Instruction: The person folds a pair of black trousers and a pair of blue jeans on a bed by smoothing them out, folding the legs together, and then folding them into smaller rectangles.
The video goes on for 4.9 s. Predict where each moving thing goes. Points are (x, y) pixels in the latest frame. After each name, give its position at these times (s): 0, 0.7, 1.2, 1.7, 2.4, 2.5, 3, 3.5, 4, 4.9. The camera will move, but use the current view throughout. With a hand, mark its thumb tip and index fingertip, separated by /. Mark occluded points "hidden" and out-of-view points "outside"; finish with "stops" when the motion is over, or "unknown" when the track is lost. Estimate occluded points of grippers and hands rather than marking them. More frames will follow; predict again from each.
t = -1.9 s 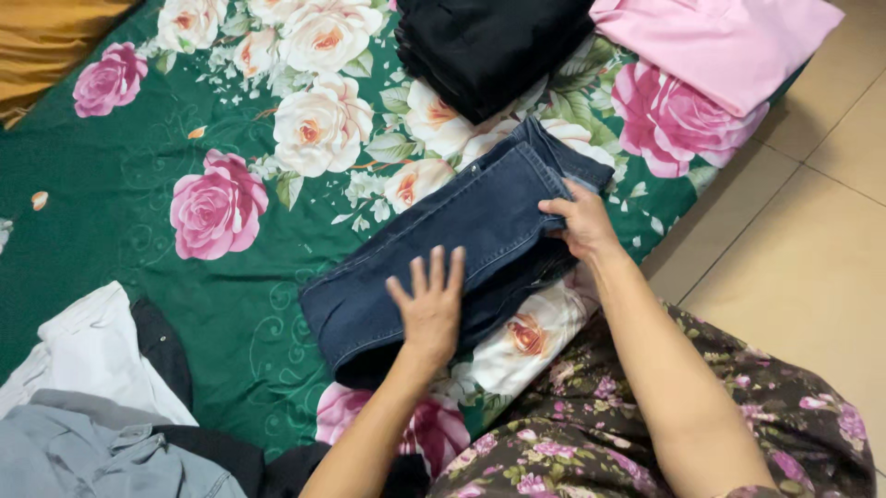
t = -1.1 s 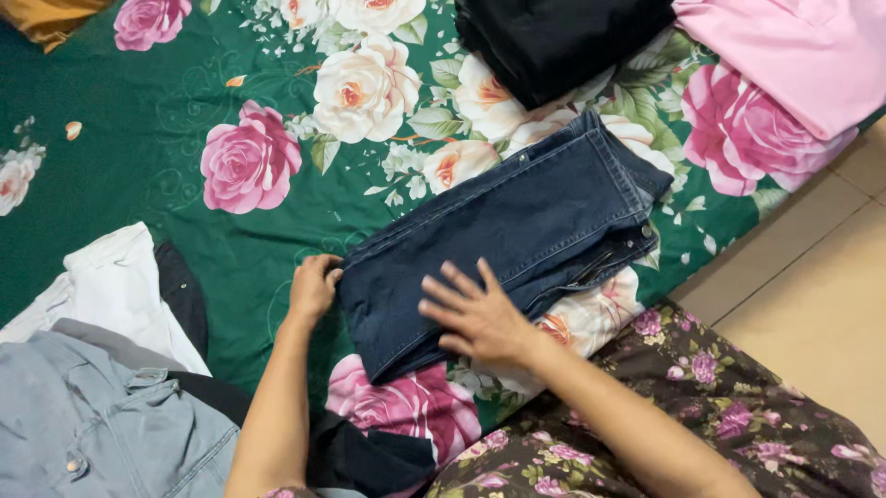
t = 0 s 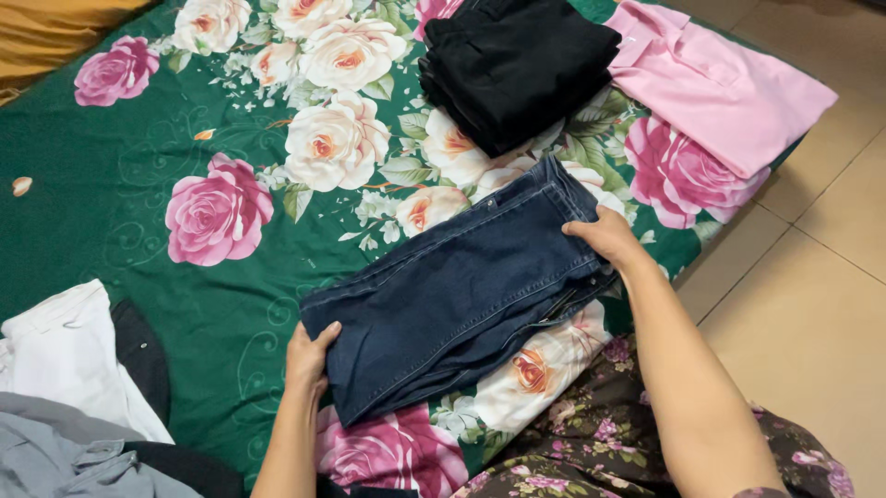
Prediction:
blue jeans: (461, 288) (471, 260) (480, 264) (472, 267) (466, 269) (468, 261) (474, 258) (476, 266) (455, 265) (451, 260)
left hand: (339, 323)/(328, 307) (494, 274)/(481, 238) (485, 272)/(465, 238) (440, 275)/(415, 244) (427, 251)/(405, 224) (385, 249)/(358, 226) (354, 286)/(334, 265) (333, 259)/(319, 259) (379, 289)/(358, 261) (381, 285)/(359, 258)
right hand: (565, 226)/(584, 211) (508, 257)/(509, 224) (519, 262)/(523, 226) (525, 259)/(532, 224) (473, 268)/(476, 235) (477, 266)/(481, 233) (482, 261)/(487, 227) (385, 381)/(367, 357) (460, 291)/(457, 258) (467, 241)/(482, 202)

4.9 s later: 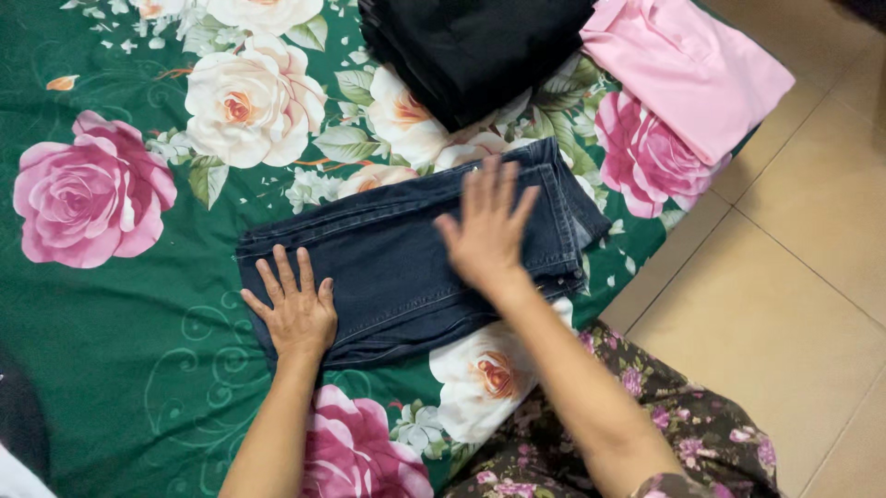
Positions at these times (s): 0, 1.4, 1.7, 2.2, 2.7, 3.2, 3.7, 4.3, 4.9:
blue jeans: (415, 256) (421, 260) (426, 262) (421, 265) (429, 263) (427, 261) (423, 260) (433, 260) (443, 260)
left hand: (329, 282)/(301, 250) (344, 277)/(309, 245) (370, 267)/(322, 243) (479, 337)/(477, 283) (510, 334)/(514, 316) (507, 328)/(507, 319) (514, 325)/(512, 315) (536, 316)/(542, 305) (530, 307)/(537, 300)
right hand: (436, 236)/(455, 191) (516, 304)/(527, 300) (504, 321)/(517, 317) (532, 311)/(540, 309) (520, 311)/(531, 309) (519, 310)/(529, 308) (566, 302)/(561, 293) (561, 323)/(549, 312) (533, 345)/(525, 327)

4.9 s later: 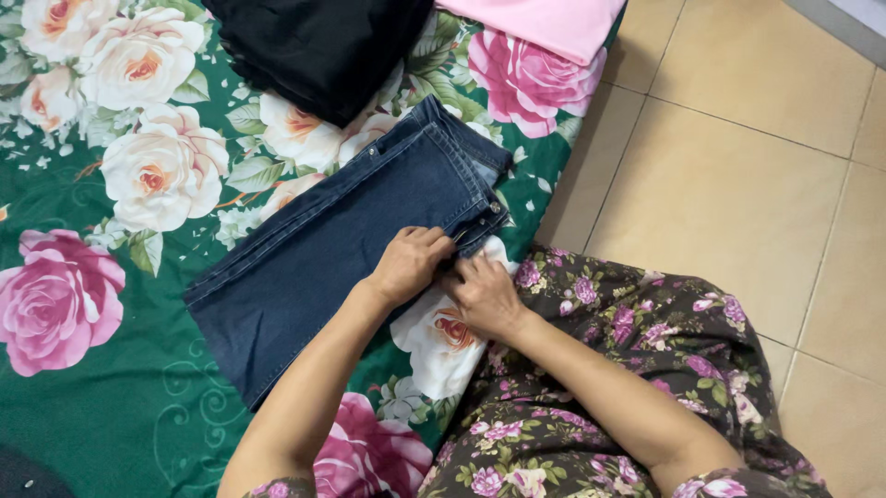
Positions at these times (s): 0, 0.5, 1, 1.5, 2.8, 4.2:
blue jeans: (343, 249) (343, 256) (340, 258) (350, 255) (267, 267) (318, 296)
left hand: (441, 261)/(446, 253) (475, 216)/(472, 200) (264, 334)/(220, 325) (295, 289)/(264, 262) (356, 316)/(339, 304) (349, 307)/(320, 273)
right hand: (453, 294)/(441, 280) (461, 281)/(444, 263) (432, 243)/(426, 217) (426, 209)/(425, 168) (311, 251)/(303, 217) (342, 295)/(325, 258)

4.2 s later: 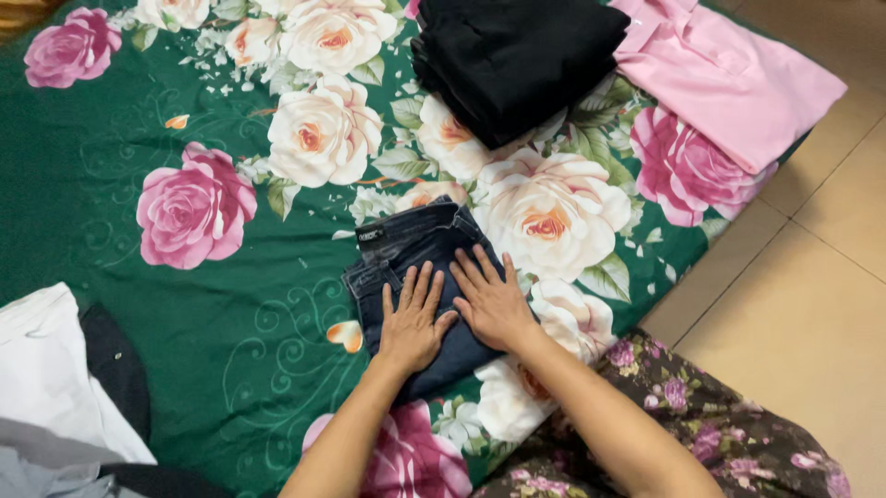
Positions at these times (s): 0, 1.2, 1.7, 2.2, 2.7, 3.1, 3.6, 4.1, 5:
blue jeans: (432, 297) (435, 287) (478, 285) (480, 283) (469, 284) (477, 292) (471, 297) (469, 294) (388, 273)
left hand: (454, 317)/(440, 276) (389, 287)/(352, 274) (371, 260)/(360, 251) (360, 260)/(369, 266) (367, 257)/(368, 267) (393, 288)/(386, 282) (461, 327)/(466, 307) (393, 247)/(407, 258) (362, 270)/(349, 246)
right hand: (454, 305)/(452, 265) (505, 311)/(532, 262) (415, 357)/(431, 301) (429, 311)/(436, 282) (435, 330)/(437, 300) (434, 338)/(429, 307) (475, 280)/(480, 253) (489, 284)/(484, 250) (551, 268)/(544, 260)

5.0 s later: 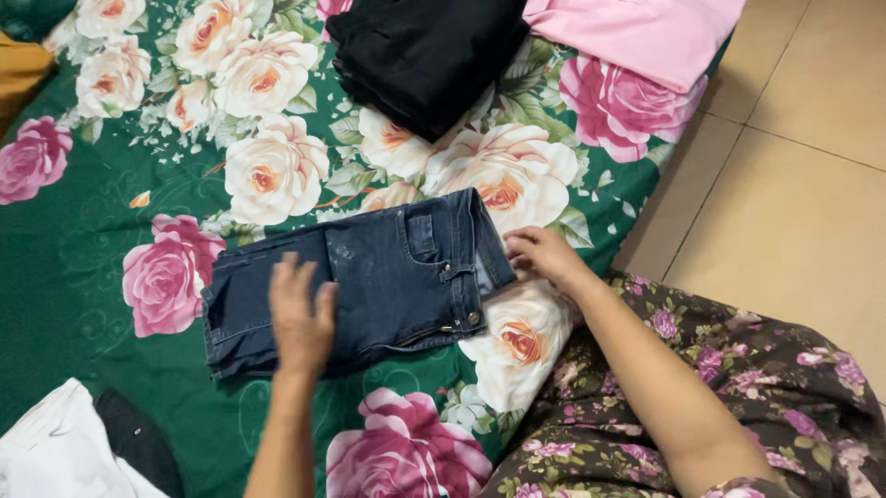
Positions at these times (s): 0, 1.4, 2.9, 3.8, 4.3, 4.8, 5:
blue jeans: (360, 288) (366, 279) (358, 287) (358, 296) (340, 297) (357, 318) (375, 311)
left hand: (328, 290)/(309, 271) (443, 309)/(464, 265) (463, 282)/(459, 276) (445, 335)/(435, 293) (360, 337)/(360, 323) (343, 351)/(364, 337) (349, 339)/(366, 328)
right hand: (512, 243)/(507, 237) (492, 267)/(498, 272) (483, 320)/(477, 323) (468, 286)/(466, 265) (338, 300)/(343, 248) (389, 252)/(403, 222) (415, 256)/(424, 240)

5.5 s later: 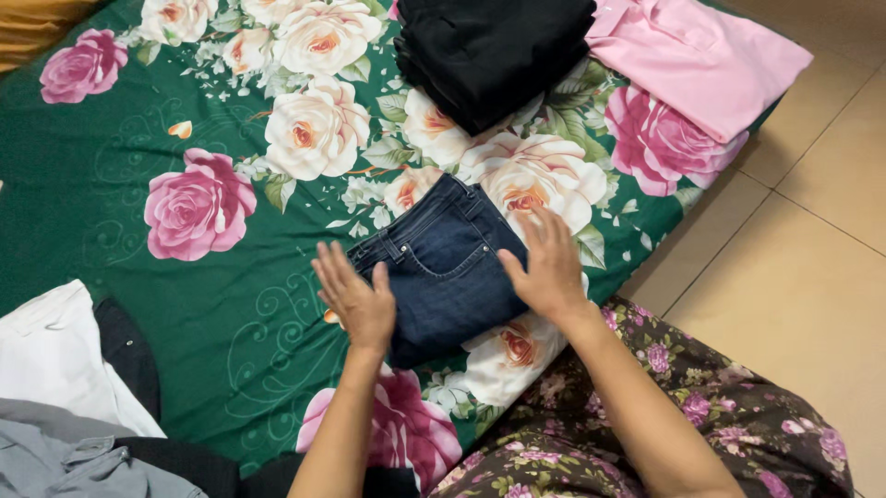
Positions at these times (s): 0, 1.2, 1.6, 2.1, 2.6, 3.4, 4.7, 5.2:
blue jeans: (438, 273) (466, 275) (464, 275) (454, 245) (466, 252) stops
left hand: (391, 269)/(344, 246) (467, 280)/(428, 251) (431, 289)/(390, 271) (414, 239)/(403, 226) (407, 234)/(393, 232) (451, 284)/(435, 244) (455, 241)/(426, 207) (445, 235)/(420, 200)
right hand: (501, 259)/(516, 222) (464, 267)/(454, 232) (471, 259)/(462, 228) (518, 249)/(528, 242) (529, 239)/(546, 229) (490, 274)/(496, 236) (455, 248)/(475, 203) (475, 274)/(492, 232)

